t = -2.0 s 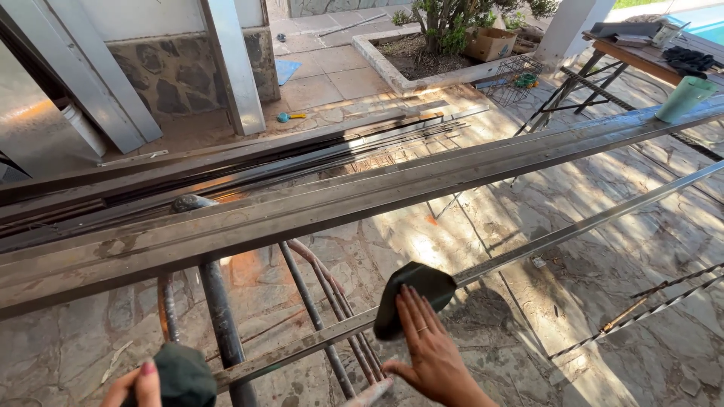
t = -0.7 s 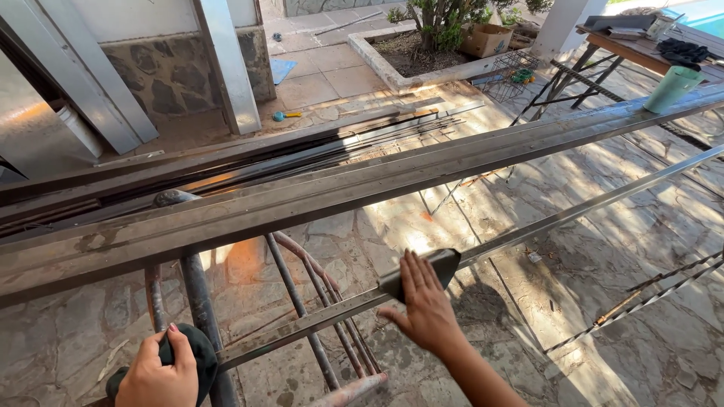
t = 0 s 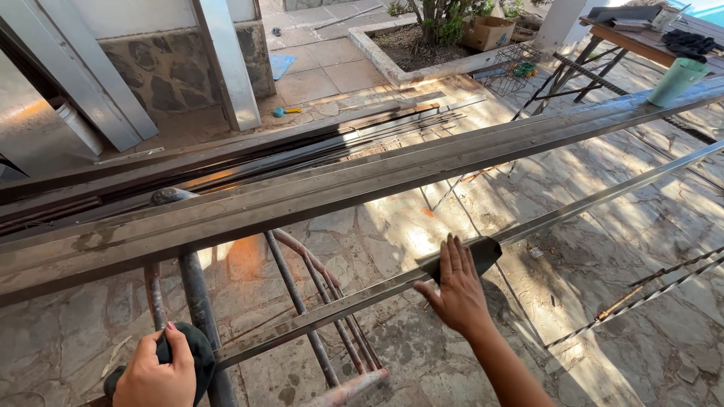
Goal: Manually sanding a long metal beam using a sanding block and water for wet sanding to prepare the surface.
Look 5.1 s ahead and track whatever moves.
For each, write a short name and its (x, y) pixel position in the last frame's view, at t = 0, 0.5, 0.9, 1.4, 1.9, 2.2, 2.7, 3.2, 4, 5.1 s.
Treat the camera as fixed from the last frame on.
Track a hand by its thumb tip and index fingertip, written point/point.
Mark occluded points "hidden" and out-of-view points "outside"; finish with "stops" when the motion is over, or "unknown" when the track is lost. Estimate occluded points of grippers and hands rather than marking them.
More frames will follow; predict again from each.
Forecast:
black sandpaper sheet: (462, 260) (466, 257) (474, 253) (506, 230) (483, 251) (470, 257) (364, 297) (306, 326) (259, 345) (209, 378)
dark green rag: (179, 361) (180, 360) (184, 357) (186, 355) (188, 355) (183, 360) (174, 363) (31, 406) (74, 396) (58, 406)
left hand: (168, 328)/(167, 345) (170, 327)/(170, 345) (172, 328)/(170, 342) (174, 330)/(170, 343) (175, 330)/(171, 341) (175, 328)/(175, 348) (160, 330)/(167, 343) outside (54, 366)/(49, 385) (42, 370)/(43, 391)
right hand: (414, 290)/(444, 243) (435, 292)/(459, 247) (454, 286)/(469, 246) (462, 230)/(491, 210) (425, 244)/(453, 221) (414, 247)/(444, 225) (306, 323)/(339, 267) (251, 394)/(283, 310) outside/(243, 323) outside/(190, 352)

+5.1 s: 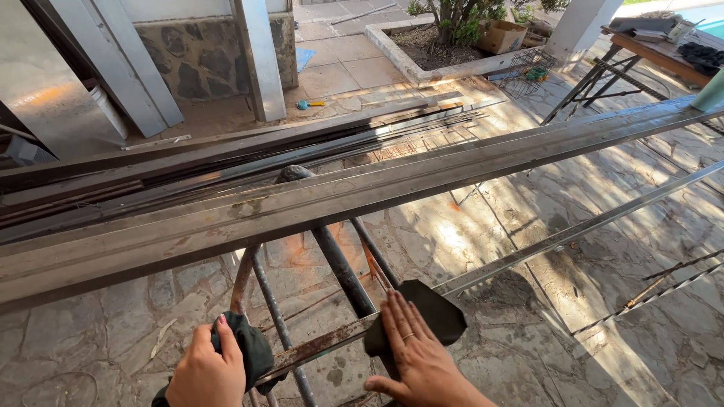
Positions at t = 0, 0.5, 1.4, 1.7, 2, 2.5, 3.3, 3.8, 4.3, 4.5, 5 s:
black sandpaper sheet: (414, 322) (426, 295) (439, 288) (428, 301) (419, 297) (415, 294) (378, 322) (398, 319) (392, 314) (419, 307) (431, 299)
right hand: (365, 387)/(383, 302) (385, 348)/(399, 280) (378, 287)/(396, 254) (399, 336)/(422, 280) (409, 357)/(423, 294) (388, 351)/(410, 281) (365, 387)/(366, 302) (387, 383)/(389, 303) (369, 365)/(384, 286) (405, 365)/(416, 291) (403, 332)/(422, 272)

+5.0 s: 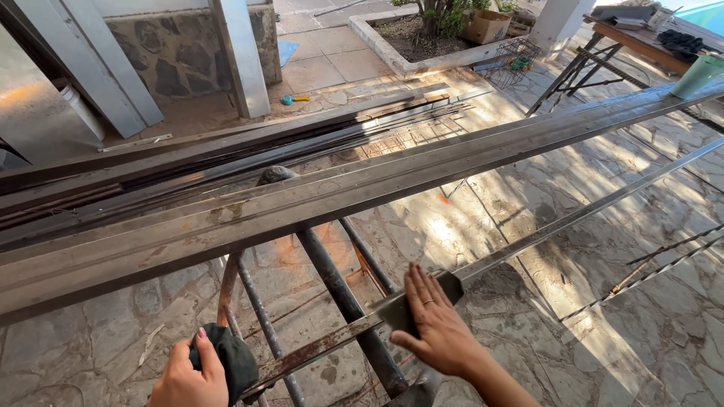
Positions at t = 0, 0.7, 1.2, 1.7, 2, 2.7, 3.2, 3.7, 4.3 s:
black sandpaper sheet: (420, 301) (462, 274) (434, 295) (403, 300) (401, 305) (394, 309) (383, 317) (326, 351) (477, 278)
dark green rag: (222, 363) (220, 362) (222, 363) (218, 363) (218, 366) (214, 372) stops
left hand: (202, 335)/(199, 350) (200, 335)/(198, 349) (201, 334)/(200, 351) (198, 335)/(196, 351) (198, 334)/(197, 354) (200, 336)/(198, 359) (200, 338)/(200, 363) stops
right hand: (391, 337)/(409, 273) (432, 296)/(456, 251) (400, 327)/(423, 267) (395, 363)/(403, 288) (357, 335)/(384, 268) (369, 383)/(391, 302) (347, 388)/(382, 297) outside/(322, 335) (442, 292)/(476, 254)

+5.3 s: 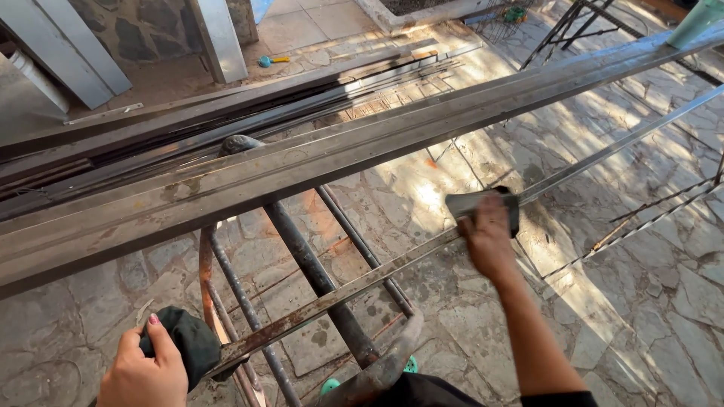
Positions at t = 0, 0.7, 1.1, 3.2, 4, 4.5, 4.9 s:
black sandpaper sheet: (483, 211) (425, 240) (421, 255) (459, 231) (559, 178) (521, 198) (518, 208)
dark green rag: (179, 346) (162, 348) (153, 350) hidden (125, 365) (145, 362) (172, 354)
left hand: (152, 321)/(153, 341) (130, 323)/(128, 341) (116, 324)/(115, 345) unknown
right hand: (463, 218)/(483, 193) (405, 295)/(424, 235) (416, 300)/(433, 236) (468, 287)/(464, 225) (533, 192)/(555, 171) (500, 209)/(515, 183) (495, 220)/(515, 190)

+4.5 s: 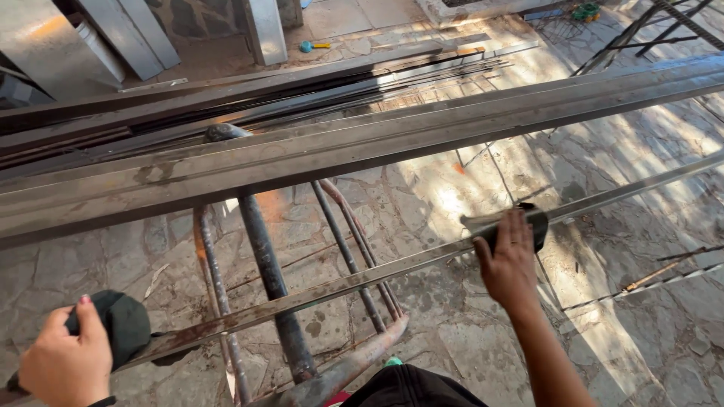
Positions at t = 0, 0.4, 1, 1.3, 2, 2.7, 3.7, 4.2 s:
black sandpaper sheet: (507, 230) (501, 240) (356, 278) (438, 251) (581, 315) outside outside outside
dark green rag: (107, 329) (108, 332) (93, 312) (170, 300) (322, 277) (529, 212) (690, 170) outside
left hand: (82, 301)/(76, 317) (120, 329)/(56, 292) (52, 318)/(48, 290) unknown
right hand: (478, 238)/(506, 211) (470, 250)/(504, 219) (333, 310)/(340, 270) (432, 275)/(438, 257) (617, 329)/(600, 319) outside outside outside

